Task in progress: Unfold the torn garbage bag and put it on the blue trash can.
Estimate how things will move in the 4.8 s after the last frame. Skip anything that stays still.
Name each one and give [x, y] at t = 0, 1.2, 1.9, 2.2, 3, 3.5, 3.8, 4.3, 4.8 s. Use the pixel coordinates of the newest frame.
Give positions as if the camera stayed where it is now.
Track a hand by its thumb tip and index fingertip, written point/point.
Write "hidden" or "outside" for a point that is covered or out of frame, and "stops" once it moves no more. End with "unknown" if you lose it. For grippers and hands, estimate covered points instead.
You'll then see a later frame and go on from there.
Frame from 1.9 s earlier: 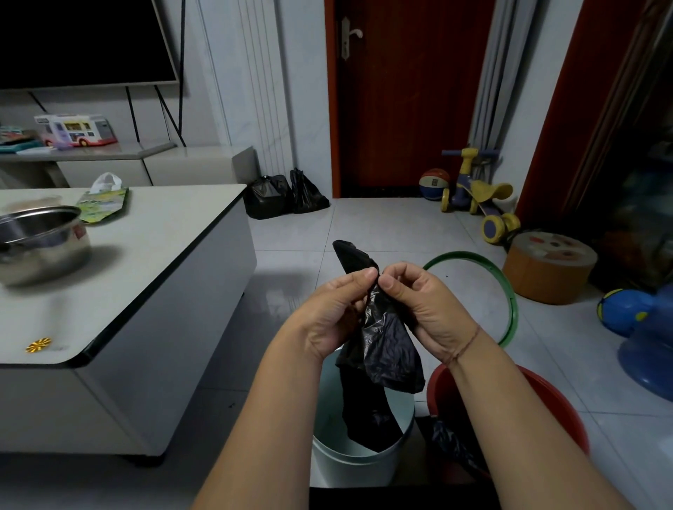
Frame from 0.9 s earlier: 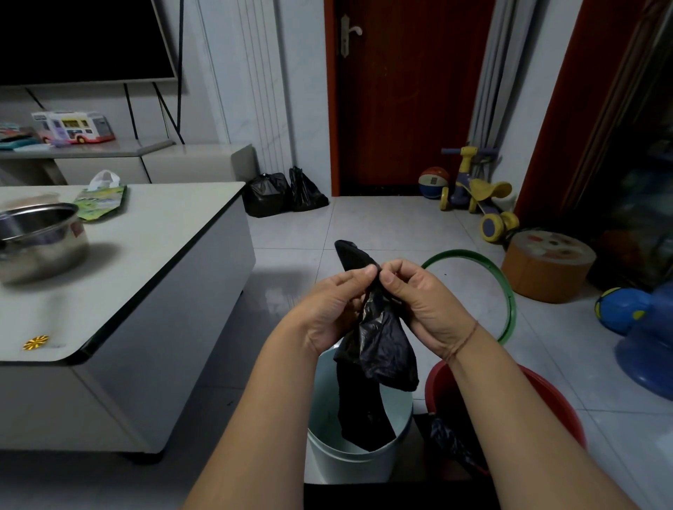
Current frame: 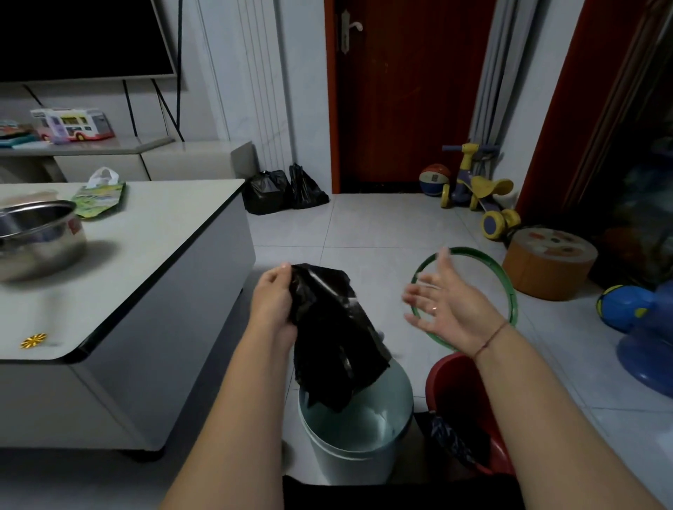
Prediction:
black garbage bag: [332, 332] [360, 301] [380, 304] [372, 328] [347, 337] [361, 385] [356, 398] [352, 404] [358, 399]
left hand: [290, 263]/[298, 267] [313, 257]/[322, 258] [300, 269]/[324, 295] [343, 333]/[349, 328] [290, 317]/[286, 323] [328, 386]/[288, 337] [321, 392]/[323, 386] [309, 453]/[301, 374] [331, 370]/[323, 361]
right hand: [432, 249]/[411, 275] [398, 285]/[388, 294] [464, 268]/[442, 273] [412, 273]/[394, 299] [396, 321]/[392, 319] [395, 368]/[407, 342] [387, 394]/[382, 358] [397, 439]/[394, 364] [370, 365]/[377, 365]

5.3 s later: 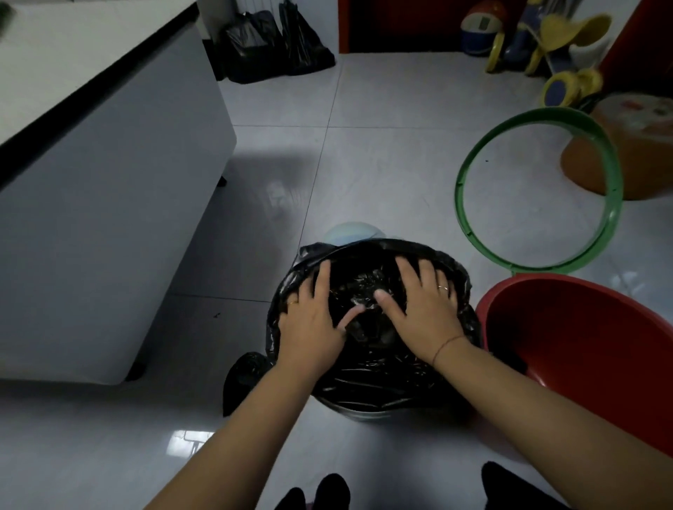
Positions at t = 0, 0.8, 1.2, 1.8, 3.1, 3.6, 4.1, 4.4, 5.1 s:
black garbage bag: [370, 328] [360, 328] [357, 347] [355, 334] [376, 357] [364, 348] [363, 354] [367, 354] [364, 349]
left hand: [363, 302]/[324, 258] [302, 298]/[299, 292] [301, 304]/[299, 287] [280, 276]/[306, 297] [337, 425]/[312, 419] [334, 455]/[327, 416] [305, 408]/[281, 412] [298, 387]/[277, 398] [317, 329]/[301, 296]
right hand: [378, 290]/[397, 255] [410, 263]/[423, 270] [413, 280]/[404, 300] [412, 264]/[421, 279] [430, 419]/[437, 417] [420, 446]/[429, 414] [428, 435]/[425, 388] [438, 380]/[431, 359] [435, 304]/[405, 322]

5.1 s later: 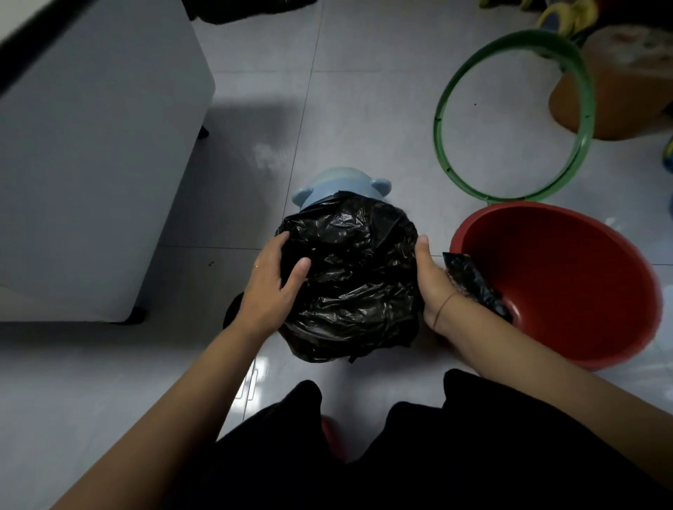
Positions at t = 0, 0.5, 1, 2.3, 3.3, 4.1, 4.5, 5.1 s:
black garbage bag: [350, 277] [344, 274] [332, 274] [350, 272] [354, 277] [350, 273] [349, 271] [355, 277]
left hand: [305, 256]/[289, 231] [308, 208]/[312, 219] [327, 184]/[326, 195] [305, 296]/[300, 235] [355, 267]/[324, 273] unknown
right hand: [416, 232]/[389, 254] [386, 203]/[383, 199] [352, 239]/[361, 212] [379, 313]/[371, 285] [340, 253]/[357, 267] [333, 221]/[338, 254] [339, 213]/[338, 247] [340, 240]/[352, 258]

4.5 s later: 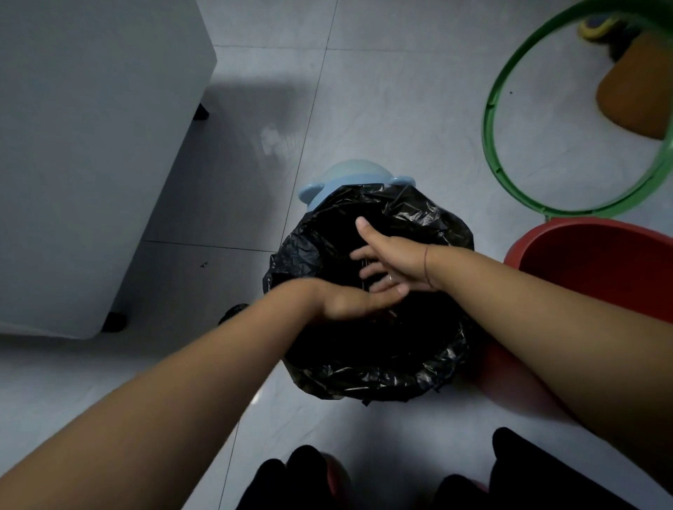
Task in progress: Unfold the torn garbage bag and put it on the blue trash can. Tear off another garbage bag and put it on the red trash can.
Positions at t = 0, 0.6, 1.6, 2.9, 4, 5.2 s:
black garbage bag: hidden hidden [545, 339] outside outside outside
left hand: [409, 293]/[391, 316] [365, 277]/[360, 264] [535, 291]/[504, 261] unknown
right hand: [357, 220]/[351, 257] [355, 251]/[367, 270] [594, 302]/[581, 300] outside outside unknown

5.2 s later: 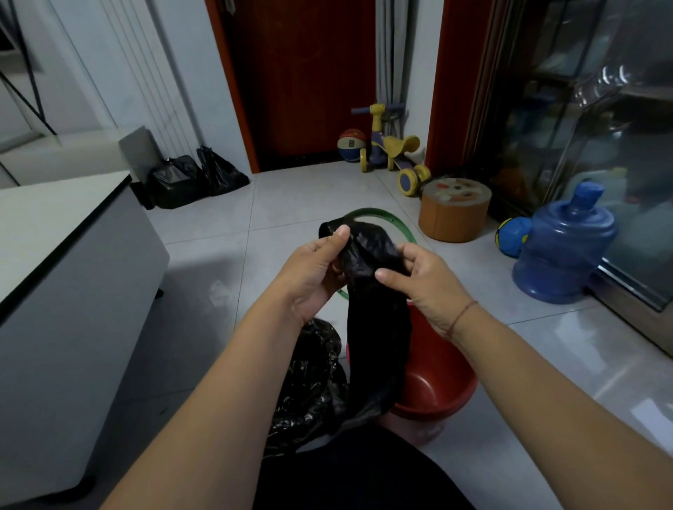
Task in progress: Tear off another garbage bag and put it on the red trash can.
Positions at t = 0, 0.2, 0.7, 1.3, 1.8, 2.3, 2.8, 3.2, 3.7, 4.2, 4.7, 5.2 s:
black garbage bag: [376, 310] [385, 316] [368, 332] [394, 326] [405, 317] [401, 317] [408, 318] [402, 328] [393, 322] [389, 292] [399, 281] [393, 277]
left hand: [351, 230]/[365, 241] [350, 233]/[360, 240] [375, 244]/[379, 258] [380, 251]/[387, 253] [352, 242]/[358, 260] [373, 244]/[389, 262] [381, 241]/[395, 247] [390, 242]/[401, 247] [373, 238]/[386, 248] [356, 242]/[367, 235] [345, 219]/[358, 242] [315, 234]/[328, 243]
right hand: [374, 271]/[374, 254] [390, 245]/[379, 261] [370, 255]/[363, 250] [432, 226]/[415, 240] [428, 223]/[418, 229] [444, 229]/[431, 233] [439, 229]/[436, 232] [391, 243]/[398, 238] [400, 240]/[399, 245] [423, 229]/[408, 237] [466, 232]/[449, 244] [457, 232]/[450, 229]

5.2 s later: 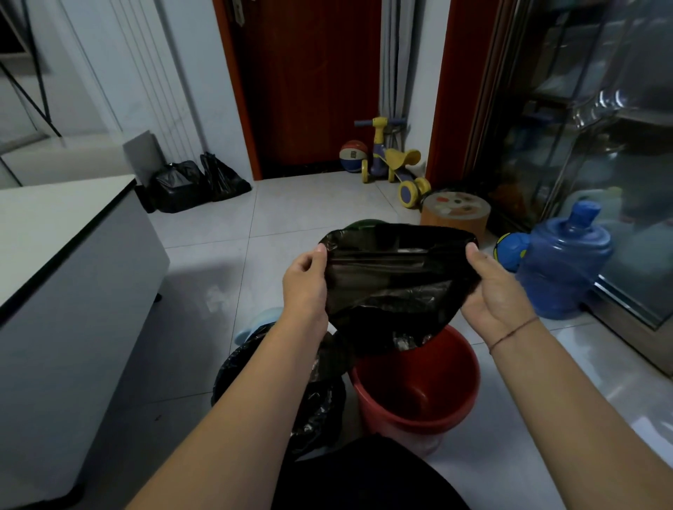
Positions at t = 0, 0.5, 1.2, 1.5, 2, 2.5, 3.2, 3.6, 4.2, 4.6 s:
black garbage bag: [397, 289] [402, 314] [401, 316] [401, 330] [390, 331] [401, 302] [423, 311] [425, 290] [411, 338] [424, 268]
left hand: [322, 244]/[334, 254] [388, 261]/[391, 264] [354, 228]/[354, 239] [390, 255]/[378, 255] [377, 236]/[391, 254] [300, 219]/[326, 231] [402, 208]/[375, 165] [410, 257]/[402, 279] [395, 237]/[420, 266] [375, 258]/[380, 264]
right hand: [461, 247]/[454, 243] [425, 260]/[404, 258] [450, 250]/[433, 246] [419, 278]/[432, 270] [444, 221]/[441, 233] [546, 217]/[533, 236] [517, 104]/[482, 135] [531, 139]/[524, 155] [407, 277]/[413, 283] [528, 239]/[513, 240]

